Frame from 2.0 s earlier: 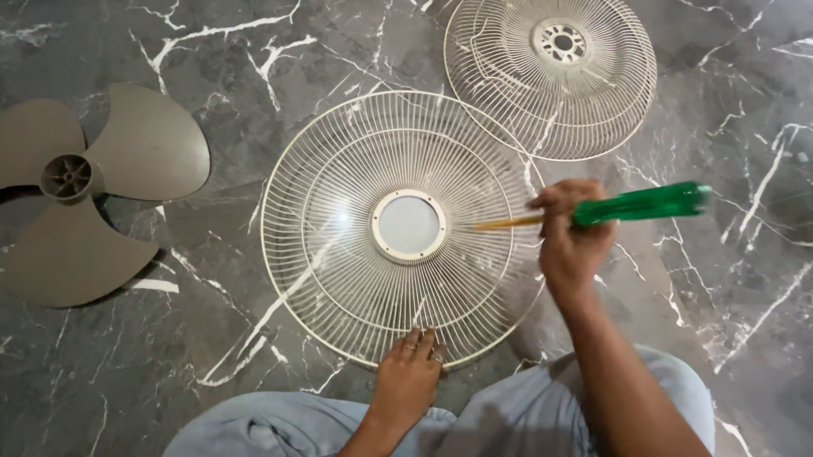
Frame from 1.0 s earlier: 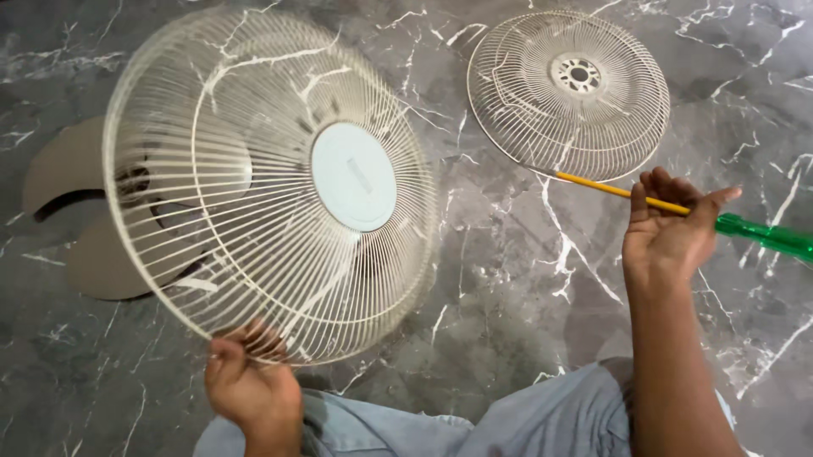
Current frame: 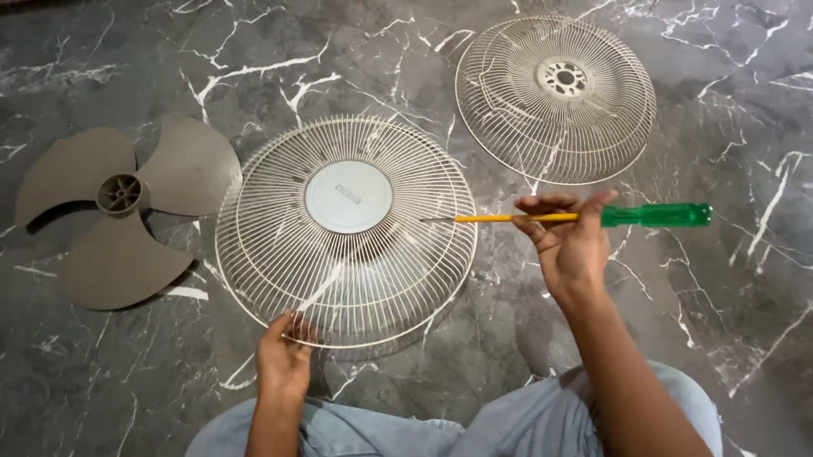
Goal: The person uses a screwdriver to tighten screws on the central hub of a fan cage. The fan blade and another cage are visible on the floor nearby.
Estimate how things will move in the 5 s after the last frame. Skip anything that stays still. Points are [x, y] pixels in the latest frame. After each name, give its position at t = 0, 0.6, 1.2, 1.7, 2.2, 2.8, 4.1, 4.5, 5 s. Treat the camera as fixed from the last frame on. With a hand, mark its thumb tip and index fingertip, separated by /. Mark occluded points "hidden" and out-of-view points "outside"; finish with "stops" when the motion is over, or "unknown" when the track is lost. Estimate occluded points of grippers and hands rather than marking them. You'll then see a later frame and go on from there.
wire fan cage with pale blue center cap: [348, 211] [349, 213] [360, 212] [361, 215] [356, 212] [328, 173] [435, 239] [423, 247] [419, 255]
green-handled screwdriver with yellow shaft: [578, 217] [471, 289] [626, 220] [508, 261] [569, 243] [739, 219] [510, 253] [538, 250] [543, 250]
left hand: [284, 314]/[289, 315] [291, 316]/[294, 317] [291, 314]/[295, 313] [295, 313]/[298, 313] [292, 308]/[284, 303] [287, 310]/[241, 304] [429, 349]/[416, 341] [443, 358]/[424, 349] [389, 330]/[371, 321]
right hand: [608, 193]/[549, 203] [453, 309]/[458, 295] [704, 213]/[632, 249] [482, 254]/[481, 274] [544, 231]/[529, 242] [766, 230]/[741, 199] [480, 249]/[480, 250] [496, 227]/[492, 225] [501, 235]/[503, 231]

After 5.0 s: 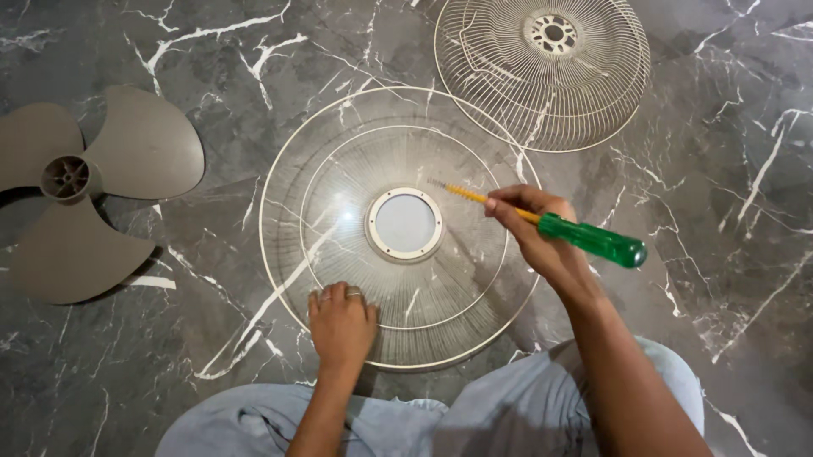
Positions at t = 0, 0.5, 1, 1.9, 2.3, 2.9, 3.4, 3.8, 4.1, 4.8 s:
green-handled screwdriver with yellow shaft: [535, 218] [516, 227] [501, 233] [524, 234] [519, 235] [499, 238] [463, 232] [457, 224] [461, 247] [483, 231]
left hand: [374, 304]/[356, 295] [394, 314]/[379, 298] [394, 320]/[379, 297] [409, 323]/[399, 287] [409, 323]/[400, 288] [409, 322]/[400, 289] [407, 322]/[398, 292] [416, 275]/[398, 235] [530, 254]/[536, 212] [401, 206]/[395, 182]
right hand: [490, 203]/[492, 198] [477, 222]/[482, 219] [464, 227]/[467, 218] [479, 228]/[482, 239] [474, 227]/[477, 239] [458, 227]/[474, 240] [432, 226]/[450, 234] [427, 226]/[448, 232] [434, 245]/[428, 222] [502, 200]/[486, 216]

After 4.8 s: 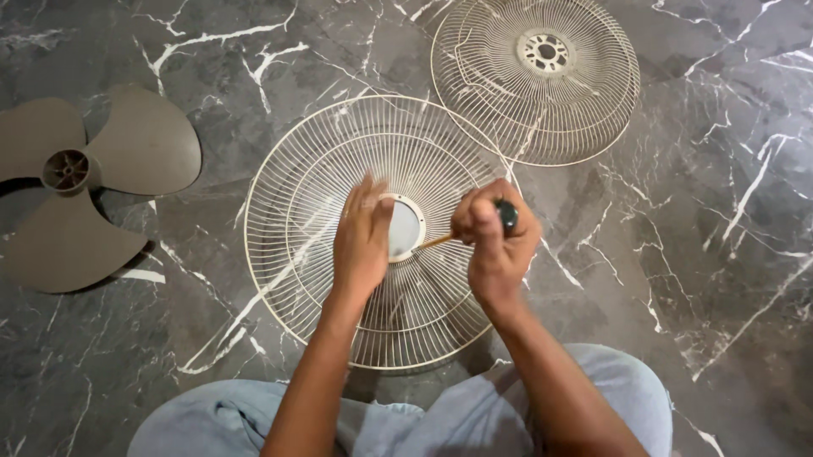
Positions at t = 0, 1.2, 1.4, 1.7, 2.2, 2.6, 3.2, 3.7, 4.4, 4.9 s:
green-handled screwdriver with yellow shaft: [467, 232] [459, 233] [467, 235] [466, 226] [465, 223] [470, 239] [463, 224] [465, 231] [456, 232] [495, 196]
left hand: [393, 206]/[389, 182] [447, 235]/[457, 222] [456, 241]/[459, 231] [456, 228]/[462, 221] [449, 233]/[460, 223] [452, 242]/[451, 233] [447, 228]/[452, 218] [451, 231]/[458, 218] [428, 252]/[428, 231] [434, 230]/[432, 224]
right hand: [486, 203]/[472, 219] [460, 192]/[449, 193] [461, 213]/[460, 225] [467, 185]/[463, 191] [460, 199]/[454, 191] [464, 237]/[458, 222] [448, 193]/[475, 190] [474, 191]/[479, 216] [461, 213]/[487, 237] [512, 159]/[497, 176]

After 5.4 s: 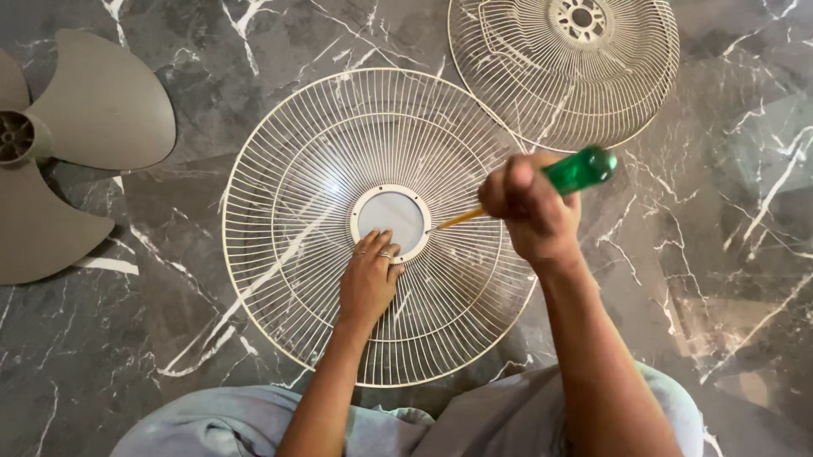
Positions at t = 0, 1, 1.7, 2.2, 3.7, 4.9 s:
green-handled screwdriver with yellow shaft: [527, 193] [474, 207] [486, 220] [485, 226] [589, 180] [662, 182]
left hand: [404, 268]/[396, 249] [450, 225]/[448, 222] [453, 233]/[455, 226] [455, 236]/[454, 238] [414, 235]/[408, 219] [414, 253]/[405, 252]
right hand: [524, 172]/[526, 206] [461, 208]/[498, 181] [466, 213]/[527, 204] [467, 211]/[504, 203] [595, 141]/[635, 136] [697, 137]/[733, 127]

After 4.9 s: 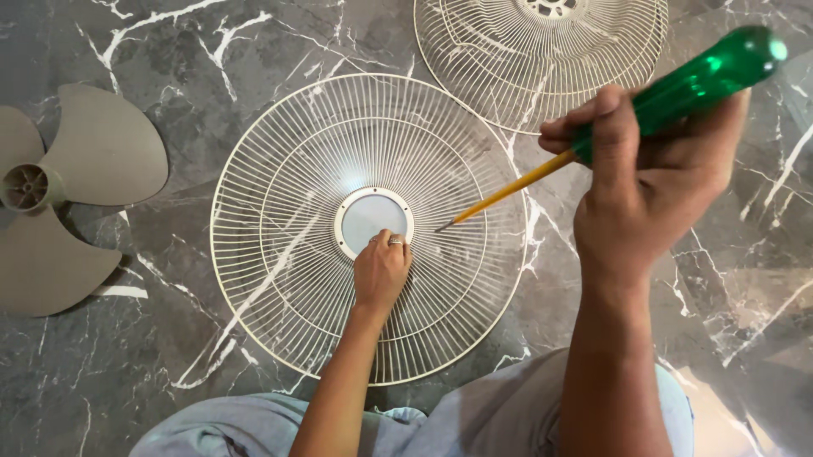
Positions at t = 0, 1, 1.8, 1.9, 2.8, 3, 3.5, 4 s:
wire fan cage with pale blue center cap: [373, 226] [369, 223] [362, 219] [362, 219] [362, 219] [363, 217] [363, 218] [364, 211]
green-handled screwdriver with yellow shaft: [591, 146] [478, 164] [460, 191] [458, 191] [446, 192] [442, 192] [430, 200] [423, 199]
left hand: [406, 244]/[398, 244] [371, 308]/[360, 280] [372, 296]/[362, 277] [372, 296]/[363, 277] [373, 296]/[365, 279] stops
right hand: [616, 94]/[654, 79] [456, 151]/[492, 121] [451, 183]/[477, 153] [448, 184]/[475, 154] [434, 184]/[459, 154] [432, 185]/[456, 155] [421, 196]/[441, 164] [412, 201]/[434, 173]

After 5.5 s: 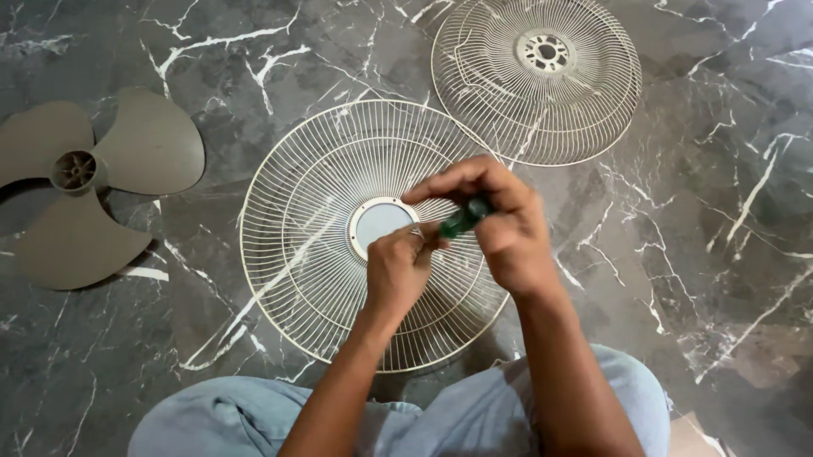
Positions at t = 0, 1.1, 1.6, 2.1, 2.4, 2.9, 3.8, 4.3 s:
left hand: [432, 242]/[438, 236] [446, 242]/[449, 228] [434, 237]/[440, 227] [449, 237]/[439, 227] [436, 247]/[437, 240] [441, 247]/[442, 237] [444, 245]/[429, 237] [437, 245]/[429, 231]
right hand: [463, 236]/[441, 213] [468, 183]/[459, 219] [448, 183]/[446, 207] [459, 179]/[459, 205] [467, 199]/[458, 215] [467, 211]/[462, 228] [444, 186]/[444, 196] [424, 199]/[434, 207]

